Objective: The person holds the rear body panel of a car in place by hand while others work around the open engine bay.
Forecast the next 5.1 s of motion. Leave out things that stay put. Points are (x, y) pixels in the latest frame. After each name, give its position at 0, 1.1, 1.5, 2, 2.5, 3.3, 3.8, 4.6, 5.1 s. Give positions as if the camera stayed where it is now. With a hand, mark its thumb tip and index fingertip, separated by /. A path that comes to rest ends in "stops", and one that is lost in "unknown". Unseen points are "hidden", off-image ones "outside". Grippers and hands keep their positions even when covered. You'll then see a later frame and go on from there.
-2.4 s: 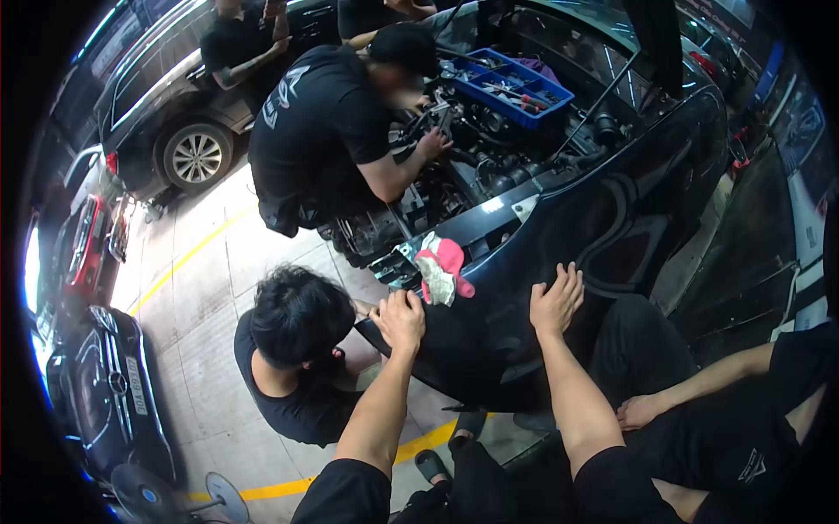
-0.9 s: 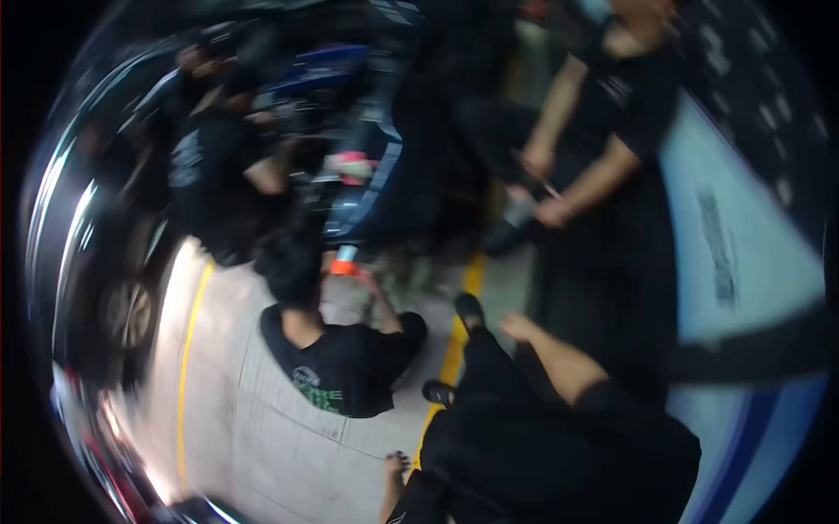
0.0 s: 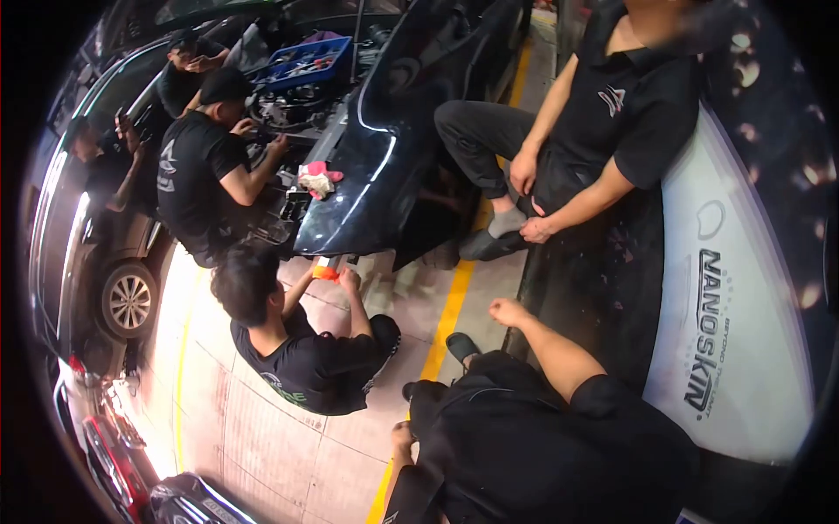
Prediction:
left hand: (402, 420)/(407, 420) (375, 364)/(370, 359) (352, 245)/(333, 228) (361, 250)/(334, 225) stops
right hand: (490, 311)/(491, 312) (511, 367)/(510, 370) (522, 353)/(520, 355) (521, 350)/(519, 351) (518, 334)/(517, 337) (519, 343)/(517, 346) (521, 314)/(518, 314) (542, 287)/(527, 289) (497, 307)/(484, 314)

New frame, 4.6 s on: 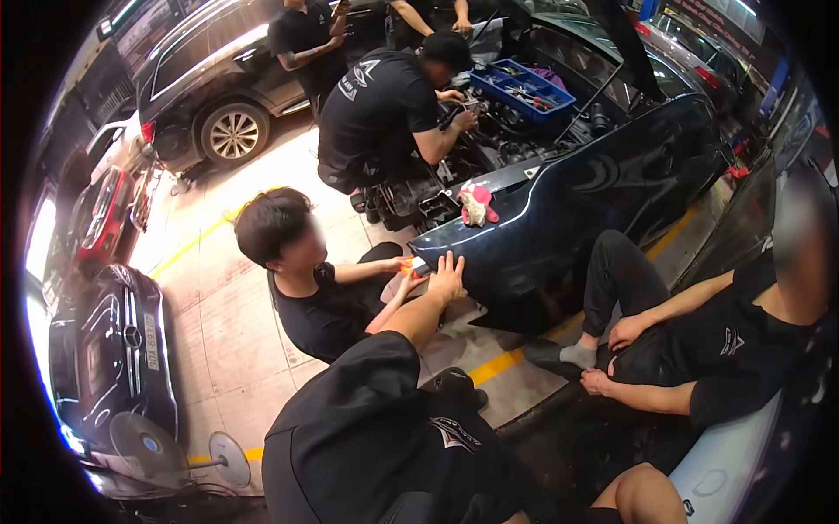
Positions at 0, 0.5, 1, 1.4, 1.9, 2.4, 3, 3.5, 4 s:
right hand: (596, 469)/(584, 460) (564, 464)/(549, 459) (573, 425)/(553, 422) (647, 461)/(634, 448) (601, 383)/(588, 372) (816, 331)/(798, 290) (799, 306)/(775, 270) (744, 317)/(735, 292) (513, 446)/(502, 449)

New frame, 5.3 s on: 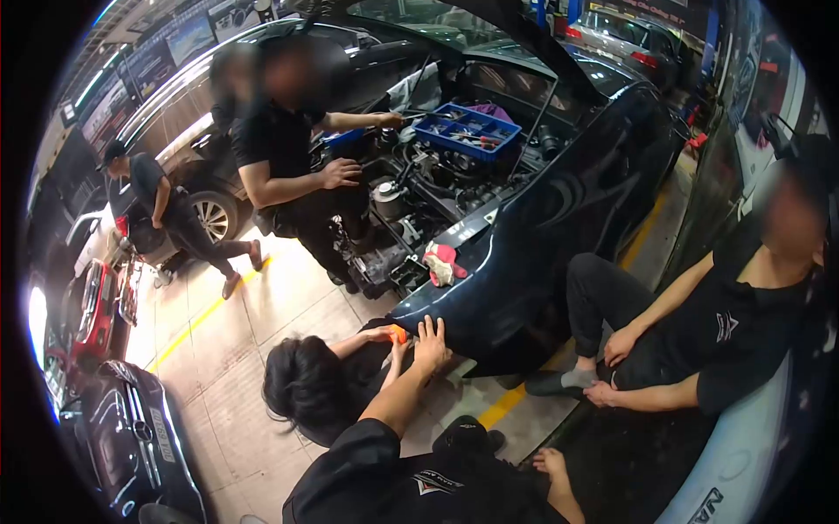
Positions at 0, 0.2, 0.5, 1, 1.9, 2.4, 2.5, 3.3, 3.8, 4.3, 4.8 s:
right hand: (542, 449)/(538, 451) (539, 447)/(536, 447) (534, 463)/(529, 464) stops

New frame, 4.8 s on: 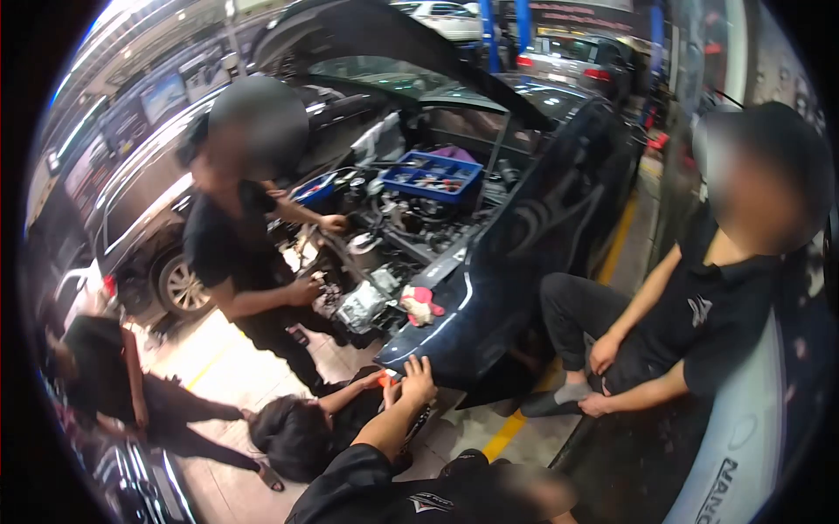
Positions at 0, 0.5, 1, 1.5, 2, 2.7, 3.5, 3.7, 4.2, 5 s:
right hand: (539, 482)/(535, 484) (535, 481)/(530, 485) (542, 482)/(538, 484) (545, 463)/(542, 465) (581, 431)/(583, 431) (574, 447)/(573, 430) (644, 444)/(635, 410) (646, 426)/(635, 390) (582, 397)/(584, 399) (546, 482)/(542, 486)

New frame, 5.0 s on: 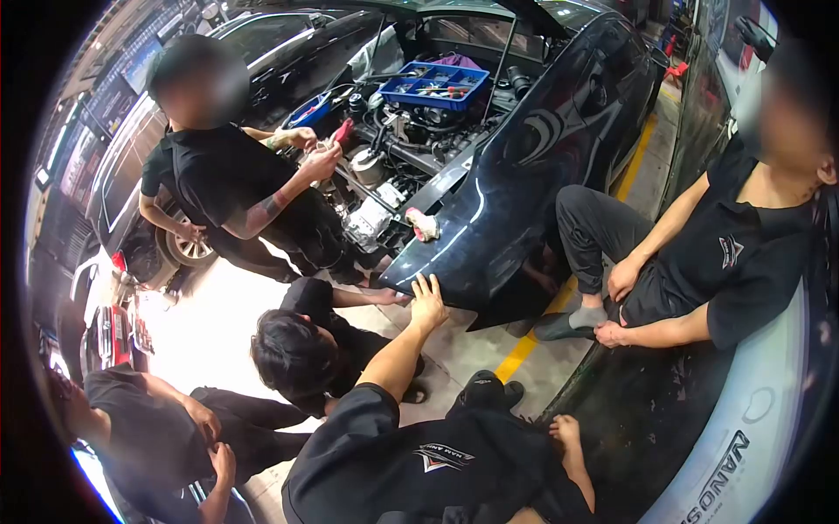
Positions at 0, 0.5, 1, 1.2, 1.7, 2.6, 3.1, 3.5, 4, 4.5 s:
left hand: (447, 310)/(431, 274) (446, 309)/(430, 273) (444, 308)/(430, 274) (445, 308)/(431, 275) (447, 308)/(430, 274) (445, 307)/(430, 275) (446, 310)/(430, 275) (447, 310)/(430, 275) (447, 310)/(430, 274) (414, 250)/(409, 240)

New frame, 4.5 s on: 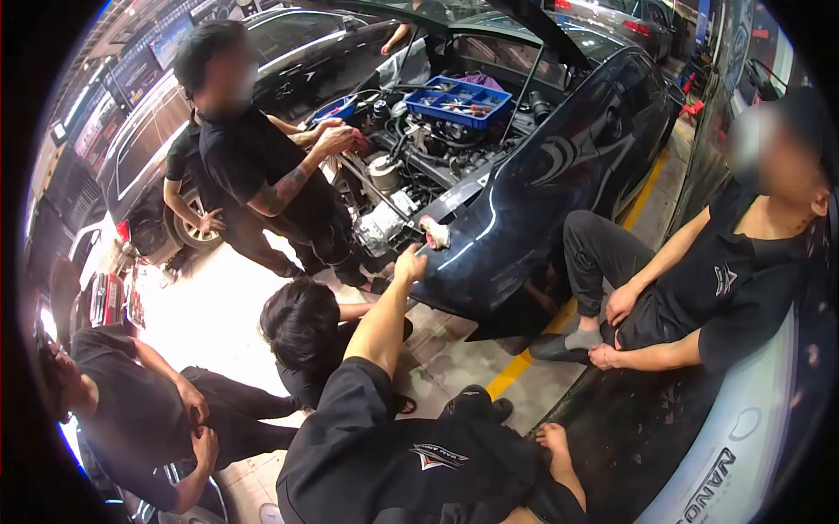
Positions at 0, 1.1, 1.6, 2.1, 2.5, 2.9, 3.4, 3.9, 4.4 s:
left hand: (425, 256)/(421, 246) (431, 272)/(425, 266) (437, 285)/(428, 263) (437, 288)/(429, 264) (435, 281)/(428, 264) stops
right hand: (542, 425)/(538, 429) (549, 436)/(544, 438) (544, 433)/(541, 436) (542, 435)/(539, 438) (541, 420)/(539, 423) (589, 310)/(580, 320) (545, 384)/(538, 389) (539, 425)/(535, 425) (532, 427)/(529, 428)

